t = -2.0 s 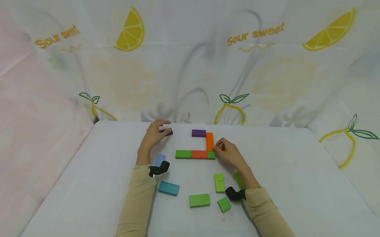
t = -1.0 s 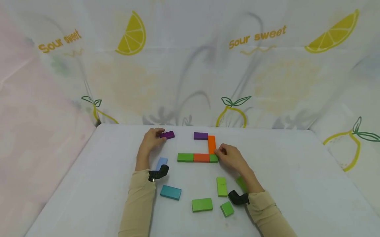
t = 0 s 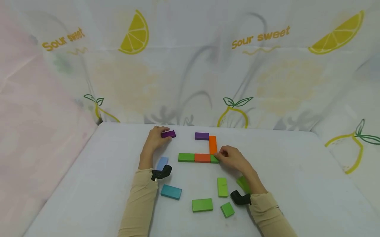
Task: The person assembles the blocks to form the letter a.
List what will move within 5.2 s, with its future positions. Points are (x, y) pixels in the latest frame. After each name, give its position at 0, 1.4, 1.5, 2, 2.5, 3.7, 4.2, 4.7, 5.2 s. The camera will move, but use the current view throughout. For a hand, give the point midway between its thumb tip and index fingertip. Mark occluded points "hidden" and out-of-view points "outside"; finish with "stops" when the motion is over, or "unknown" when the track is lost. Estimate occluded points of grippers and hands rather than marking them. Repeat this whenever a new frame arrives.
dark purple block: (169, 134) (170, 134) (170, 134) (173, 134) (177, 135) (184, 135) (185, 136) stops
left hand: (166, 134) (166, 134) (167, 134) (169, 134) (174, 135) (180, 135) (182, 136) stops

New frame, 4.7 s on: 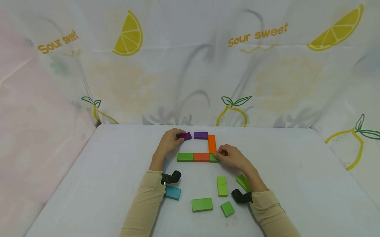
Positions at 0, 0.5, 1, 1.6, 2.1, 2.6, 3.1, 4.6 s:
left hand: (181, 136) (183, 137) (184, 136) (184, 137) (184, 137) (184, 136) (182, 133) (167, 155)

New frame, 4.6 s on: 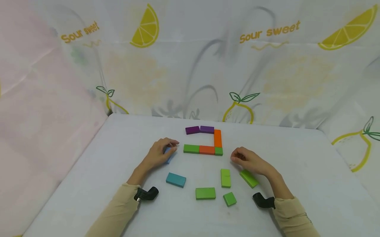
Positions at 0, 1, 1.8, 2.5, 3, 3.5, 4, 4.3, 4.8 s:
lime green block: (226, 178) (226, 178) (225, 178) (225, 176) (224, 173) (222, 169) (221, 167) stops
right hand: (229, 160) (228, 173) (223, 179) (224, 177) (223, 173) (221, 169) (220, 168) stops

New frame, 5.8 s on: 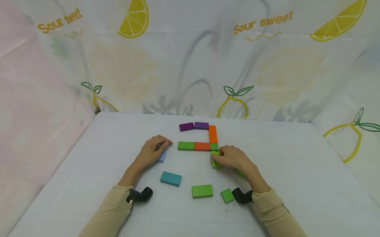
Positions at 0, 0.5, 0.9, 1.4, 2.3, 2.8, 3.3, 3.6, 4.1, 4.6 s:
right hand: (214, 160) (214, 160) (213, 160) (214, 159) (213, 159) (213, 159) (213, 158) (214, 157) (214, 155) (202, 159)

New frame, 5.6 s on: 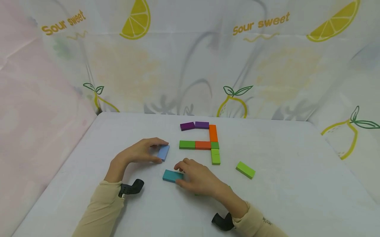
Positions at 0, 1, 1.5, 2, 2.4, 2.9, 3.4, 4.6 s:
light blue block: (163, 153) (167, 152) (171, 152) (173, 151) stops
teal block: (173, 176) (175, 177) (178, 176) (182, 174) (183, 173) (183, 173) (184, 171) (184, 168)
left hand: (161, 153) (165, 153) (169, 153) (170, 146) (168, 145) (170, 147) stops
right hand: (173, 177) (174, 179) (176, 177) (181, 176) (185, 175) (186, 178) (185, 176) (185, 174)

